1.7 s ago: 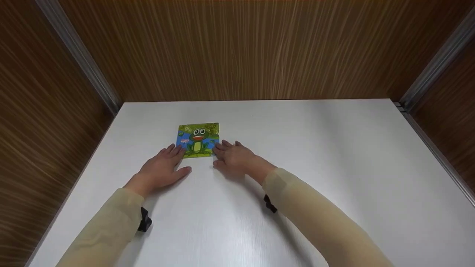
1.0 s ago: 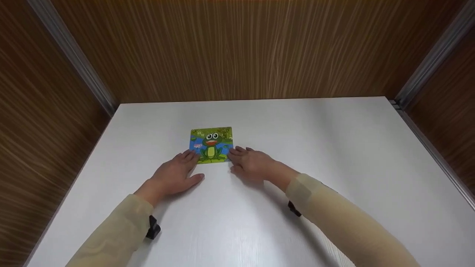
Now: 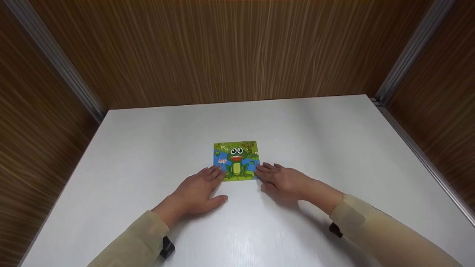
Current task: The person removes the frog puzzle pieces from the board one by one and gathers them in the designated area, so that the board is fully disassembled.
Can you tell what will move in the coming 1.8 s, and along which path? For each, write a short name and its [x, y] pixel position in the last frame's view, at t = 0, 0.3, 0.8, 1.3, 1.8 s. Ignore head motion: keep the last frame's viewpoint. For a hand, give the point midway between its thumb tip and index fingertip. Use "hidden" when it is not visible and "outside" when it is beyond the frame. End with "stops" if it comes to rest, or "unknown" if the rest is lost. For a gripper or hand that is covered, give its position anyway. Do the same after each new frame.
frog puzzle board: [237, 161] [243, 165] [249, 174] [254, 181] [252, 181]
left hand: [229, 183] [235, 188] [242, 199] [245, 207] [239, 195]
right hand: [263, 177] [270, 181] [278, 191] [283, 200] [282, 201]

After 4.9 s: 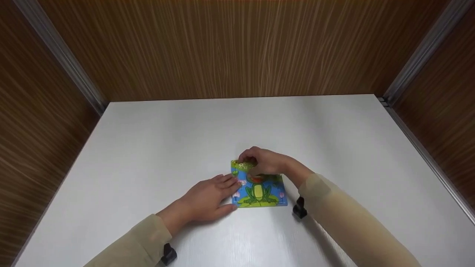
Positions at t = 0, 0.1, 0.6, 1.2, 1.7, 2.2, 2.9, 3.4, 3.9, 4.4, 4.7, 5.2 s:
green and blue corner puzzle piece: [240, 168] [240, 168] [241, 168] [241, 168] [242, 169] [242, 168] [262, 151] [285, 150] stops
right hand: [246, 167] [246, 167] [247, 167] [247, 163] [244, 167] [245, 166] [266, 149] [291, 147] [293, 147] [292, 147] [292, 145] [290, 143]

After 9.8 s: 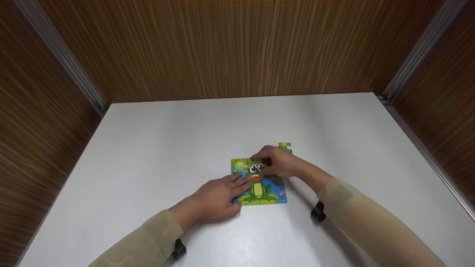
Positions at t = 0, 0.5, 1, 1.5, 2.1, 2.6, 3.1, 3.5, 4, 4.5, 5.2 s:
frog eyes puzzle piece: [256, 166] [256, 166] [257, 164] [284, 144] [307, 144] [308, 146] [308, 146] [308, 146] [307, 147] [305, 147] hidden
right hand: [258, 165] [260, 165] [262, 161] [291, 142] [314, 142] [314, 145] [315, 145] [315, 145] [314, 143] [309, 140] [282, 153]

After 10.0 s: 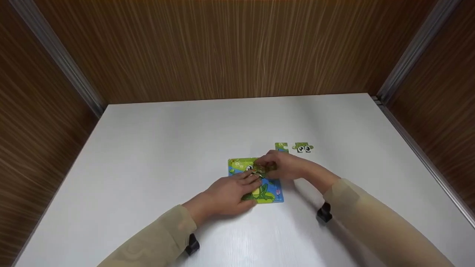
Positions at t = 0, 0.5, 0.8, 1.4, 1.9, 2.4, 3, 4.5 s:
green leafy corner puzzle piece: [260, 170] [262, 171] [264, 168] [288, 153] [319, 141] [326, 144] stops
right hand: [263, 169] [265, 171] [268, 168] [290, 154] [321, 141] [328, 143] [327, 144] [325, 129]

